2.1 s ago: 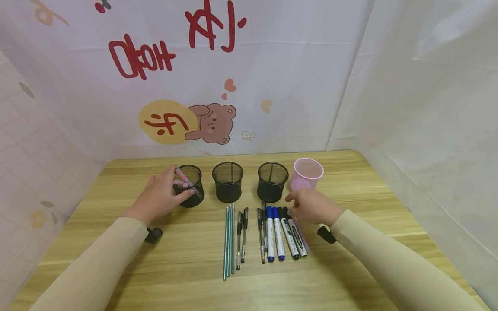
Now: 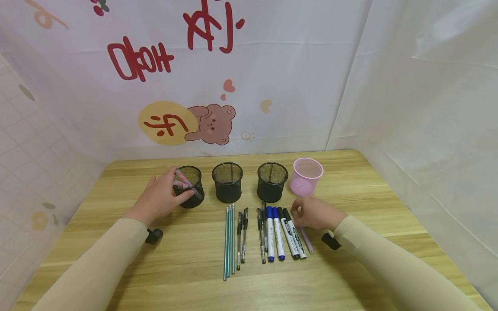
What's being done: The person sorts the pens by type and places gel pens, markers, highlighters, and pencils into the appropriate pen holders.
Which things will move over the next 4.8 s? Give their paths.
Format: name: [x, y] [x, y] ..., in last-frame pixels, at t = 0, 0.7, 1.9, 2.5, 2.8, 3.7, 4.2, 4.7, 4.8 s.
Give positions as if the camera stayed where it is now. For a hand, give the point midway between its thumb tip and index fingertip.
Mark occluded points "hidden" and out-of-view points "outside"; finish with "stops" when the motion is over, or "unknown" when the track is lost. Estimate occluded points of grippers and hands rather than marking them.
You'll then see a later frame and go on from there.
pale purple highlighter: [304, 236] [302, 227] [289, 217] [273, 207] [264, 202] [227, 186] [212, 179] [205, 174] [204, 173]
right hand: [295, 220] [293, 212] [284, 198] [272, 191] [265, 187] [233, 174] [223, 165] [216, 160] [214, 160]

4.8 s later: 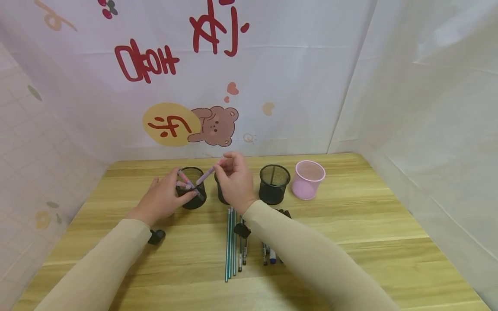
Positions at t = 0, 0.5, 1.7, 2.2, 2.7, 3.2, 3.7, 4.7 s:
pale purple highlighter: [207, 175] [202, 177] [189, 184] [189, 184] [189, 184] [189, 184] [189, 184] hidden
left hand: [190, 188] [190, 189] [187, 180] [187, 180] [187, 180] [188, 181] [193, 176] [227, 176]
right hand: [218, 161] [212, 165] [204, 178] [209, 178] [220, 180] [250, 183] [279, 199] [289, 219]

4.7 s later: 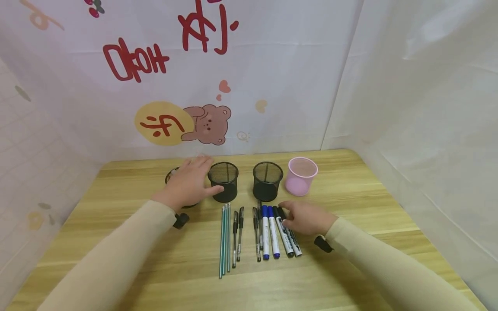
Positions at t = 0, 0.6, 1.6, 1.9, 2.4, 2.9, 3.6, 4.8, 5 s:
black-capped white marker: [292, 234] [294, 233] [293, 231] [291, 228] [285, 221] [276, 210] [258, 188] [241, 167] [239, 168]
right hand: [282, 216] [284, 217] [285, 216] [283, 212] [280, 203] [274, 194] [266, 173] [252, 155] [250, 159]

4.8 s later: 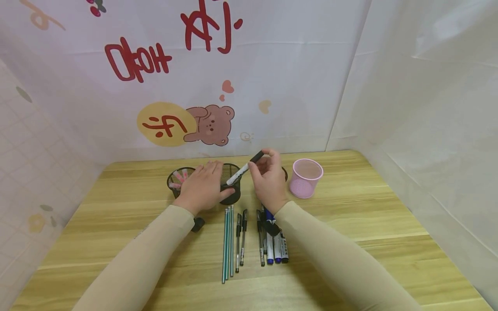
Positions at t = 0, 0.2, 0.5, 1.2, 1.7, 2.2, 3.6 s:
black-capped white marker: [244, 168] [243, 170] [240, 174] [229, 182] stops
right hand: [256, 157] [254, 160] [251, 164] [246, 170] [247, 172] [254, 182] [279, 218]

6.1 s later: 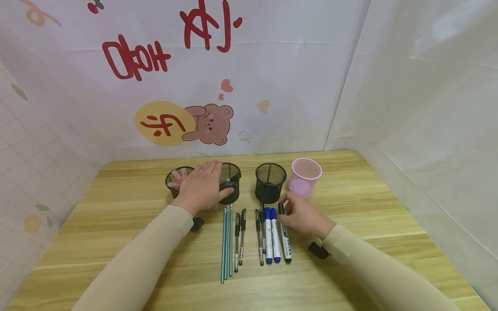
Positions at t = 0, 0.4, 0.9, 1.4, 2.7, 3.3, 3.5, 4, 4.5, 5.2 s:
black-capped white marker: [285, 233] [283, 230] [281, 222] [273, 213] [258, 182] [252, 172] [251, 170] [247, 168] [244, 171] [240, 175]
right hand: [280, 214] [279, 209] [280, 201] [278, 194] [270, 170] [267, 162] [266, 160] [260, 160] [256, 163] [252, 168]

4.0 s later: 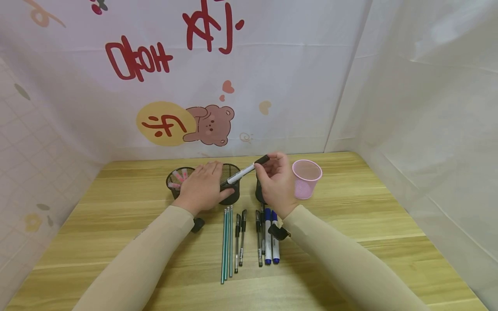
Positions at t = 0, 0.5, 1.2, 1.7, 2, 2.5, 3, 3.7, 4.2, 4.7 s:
black-capped white marker: [248, 169] [245, 172] [240, 175] [236, 178] [230, 181] stops
right hand: [261, 161] [257, 163] [253, 169] [248, 174] [246, 176] [246, 179] [249, 184] [267, 209] [273, 219] [273, 221]

